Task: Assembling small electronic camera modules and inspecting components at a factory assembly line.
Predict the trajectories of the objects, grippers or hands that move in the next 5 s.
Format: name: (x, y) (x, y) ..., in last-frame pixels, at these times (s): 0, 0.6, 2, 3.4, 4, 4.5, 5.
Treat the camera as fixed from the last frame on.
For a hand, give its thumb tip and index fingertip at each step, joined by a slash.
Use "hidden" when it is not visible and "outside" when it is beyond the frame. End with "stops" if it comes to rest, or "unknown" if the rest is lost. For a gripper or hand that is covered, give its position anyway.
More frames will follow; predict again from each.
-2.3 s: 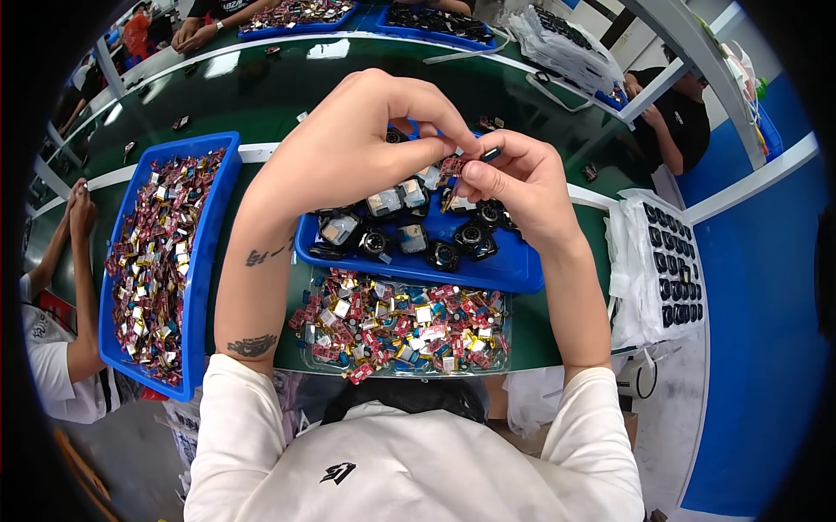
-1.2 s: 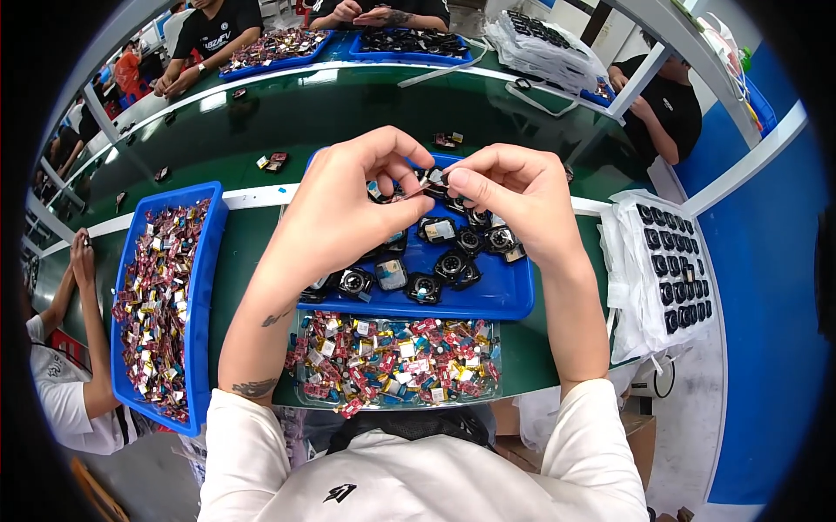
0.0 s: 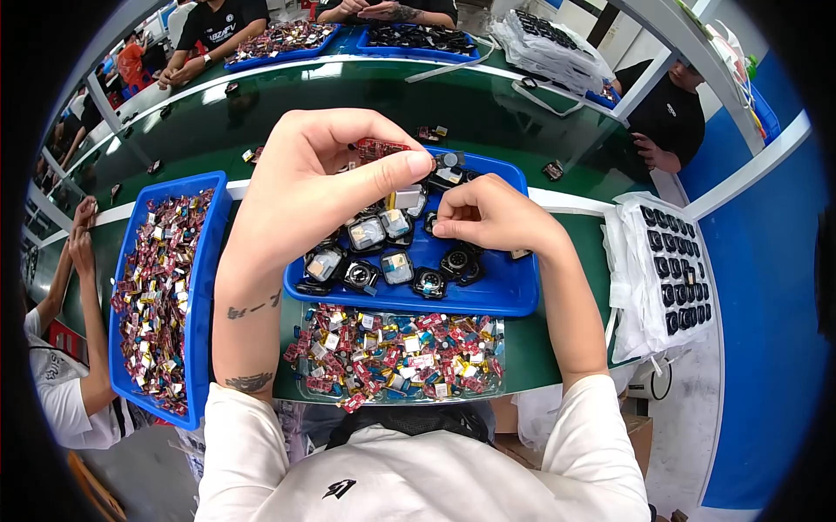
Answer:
red circuit board with battery: (379, 149) (394, 156) (419, 206) (400, 166) (423, 171) (433, 164) (470, 167)
black camera housing: hidden (445, 236) (457, 162) (458, 167) (466, 162) (464, 169) (489, 163)
left hand: (422, 164)/(420, 165) (432, 169)/(427, 168) (428, 207)/(428, 198) (435, 163)/(434, 165) (445, 167)/(438, 155) (433, 168)/(430, 160) (462, 185)/(460, 178)
right hand: (448, 229)/(440, 217) (451, 241)/(443, 225) (478, 160)/(457, 133) (453, 171)/(463, 147) (469, 162)/(476, 146) (470, 160)/(467, 141) (482, 166)/(498, 158)

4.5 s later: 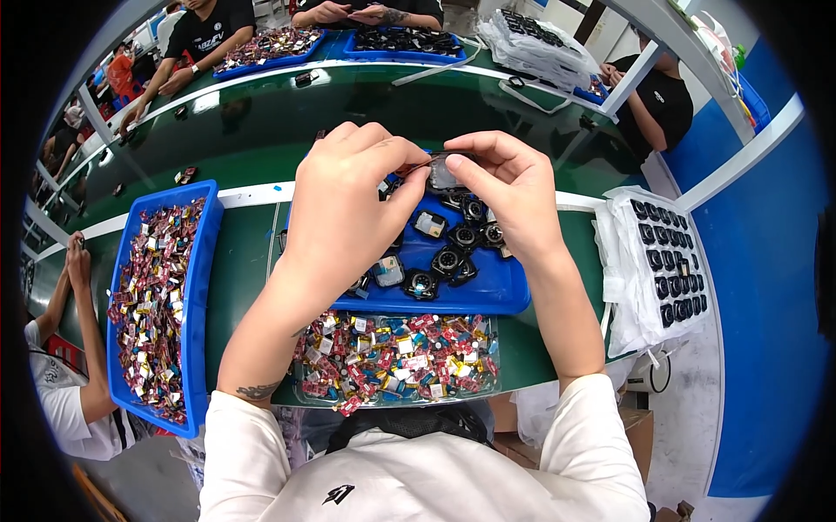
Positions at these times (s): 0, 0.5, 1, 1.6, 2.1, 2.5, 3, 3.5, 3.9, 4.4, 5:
red circuit board with battery: (413, 167) (450, 168) (445, 159) (510, 125) (561, 169) (530, 168) stops
black camera housing: (445, 171) (469, 164) (457, 157) (515, 122) (564, 166) (529, 166) stops
red circuit board with battery: hidden hidden hidden hidden hidden hidden (368, 306) (443, 184) (414, 175) (405, 176) (377, 154)
black camera housing: (430, 224) (430, 224) (430, 224) (430, 224) (430, 224) (430, 224) (430, 224) (430, 224) (430, 224) (430, 224) (427, 203)
left hand: (416, 171)/(412, 163) (444, 186)/(443, 180) (436, 171)/(426, 151) (377, 116)/(376, 128) (360, 98)/(362, 108) (333, 129)/(348, 151) (387, 139)/(399, 130) (422, 188)/(415, 183) (415, 180)/(414, 156) (433, 183)/(426, 177) (408, 157)/(403, 154)
right hand: (453, 161)/(449, 143) (464, 167)/(481, 158) (459, 167)/(476, 157) (518, 123)/(516, 115) (572, 161)/(575, 162) (399, 271)/(385, 254) (381, 297)/(375, 289) (445, 190)/(442, 170) (461, 169)/(453, 155) (472, 167)/(467, 185) (426, 260)/(411, 234)

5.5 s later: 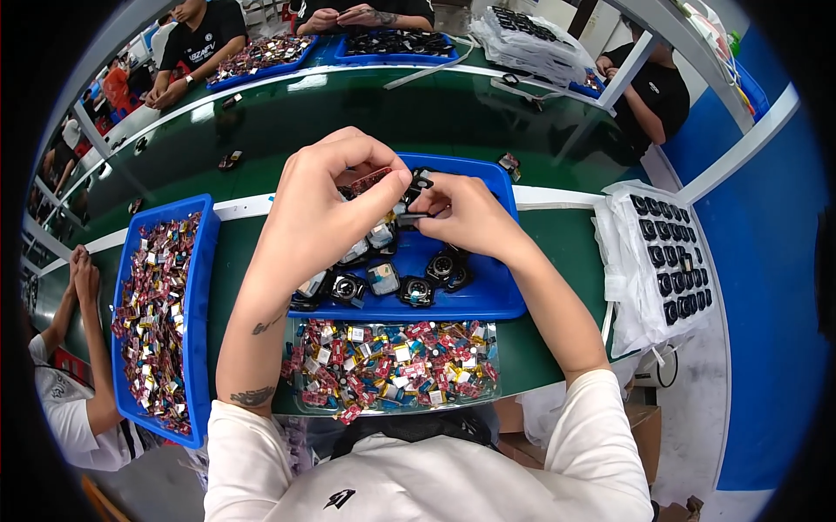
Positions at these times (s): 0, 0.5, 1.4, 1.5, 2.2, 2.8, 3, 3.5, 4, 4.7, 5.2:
red circuit board with battery: (368, 180) (379, 182) (381, 190) (382, 190) (440, 167) (445, 175) (443, 185) (554, 156) (544, 160) (504, 176) (504, 176)
black camera housing: (417, 191) (420, 179) (428, 177) (429, 177) (451, 155) (449, 171) (451, 169) (559, 155) (549, 158) (504, 173) (504, 173)
red circuit board with battery: hidden hidden hidden hidden hidden hidden hidden hidden hidden (366, 293) (431, 180)
left hand: (401, 178)/(399, 180) (398, 176)/(395, 172) (403, 172)/(400, 167) (405, 172)/(400, 166) (425, 184)/(415, 182) (428, 181)/(422, 187) (423, 172)/(404, 178) (370, 124)/(369, 141) (335, 144)/(367, 151) (372, 137)/(389, 113) (410, 190)/(415, 177)
right hand: (423, 225)/(431, 211) (422, 188)/(423, 160) (428, 185)/(427, 163) (430, 184)/(429, 163) (465, 153)/(458, 139) (452, 177)/(456, 156) (451, 171)/(453, 149) (560, 153)/(564, 153) (520, 146)/(520, 141) (363, 311)/(360, 303) (446, 179)/(449, 164)

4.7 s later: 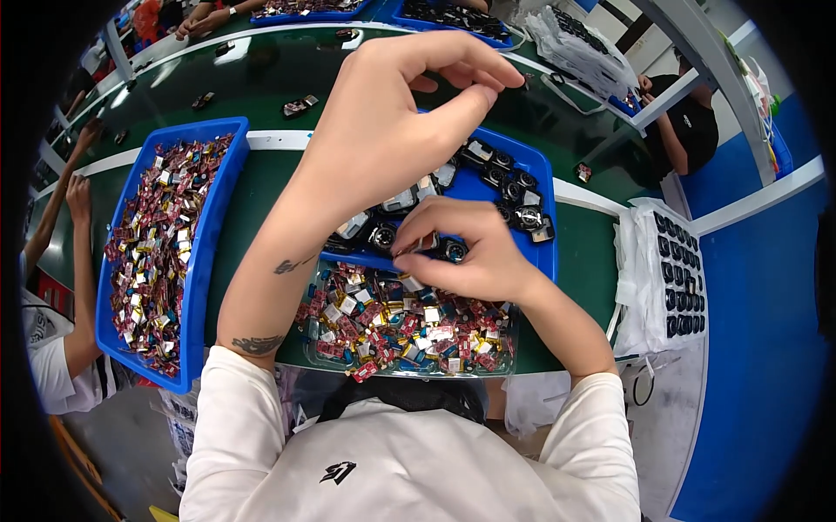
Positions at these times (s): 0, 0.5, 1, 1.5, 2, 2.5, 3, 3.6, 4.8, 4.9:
red circuit board with battery: (418, 244) (519, 147) (513, 146) (484, 139) (481, 149) (458, 124) (463, 132) (451, 122) (481, 147) (491, 142)
black camera housing: (427, 235) (427, 235) (427, 235) (427, 235) (427, 235) (427, 235) (427, 241) (514, 145) (543, 139) (543, 141)
left hand: (487, 89)/(505, 74) (500, 150)/(506, 139) (500, 158)/(490, 145) (509, 159)/(506, 151) (513, 170)/(499, 171) (494, 140)/(488, 137) (502, 150)/(490, 148) (493, 127)/(487, 130) (507, 145)/(504, 138) (507, 145)/(505, 136)
right hand: (410, 262)/(409, 253) (532, 150)/(534, 137) (526, 149)/(529, 130) (549, 165)/(545, 160) (548, 170)/(538, 180) (470, 204)/(468, 179) (435, 252)/(426, 223) (517, 143)/(518, 137) (528, 145)/(526, 128) (531, 142)/(529, 126)

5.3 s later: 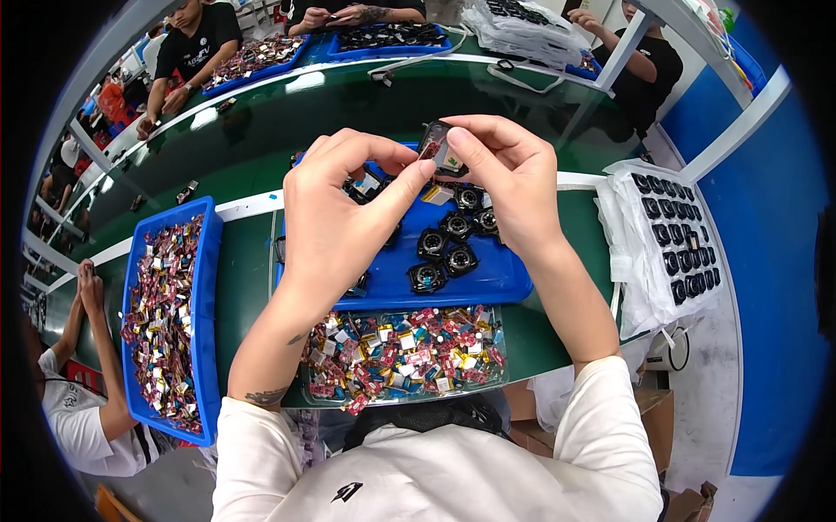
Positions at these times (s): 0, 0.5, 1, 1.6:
red circuit board with battery: (428, 151) (439, 162) (431, 163) (538, 140)
black camera housing: (441, 144) (451, 146) (437, 153) (542, 137)
left hand: (415, 164)/(405, 162) (428, 179)/(421, 173) (417, 168)/(404, 163) (326, 109)/(333, 120)
right hand: (458, 133)/(445, 122) (457, 148)/(454, 132) (438, 174)/(441, 153) (545, 133)/(550, 137)

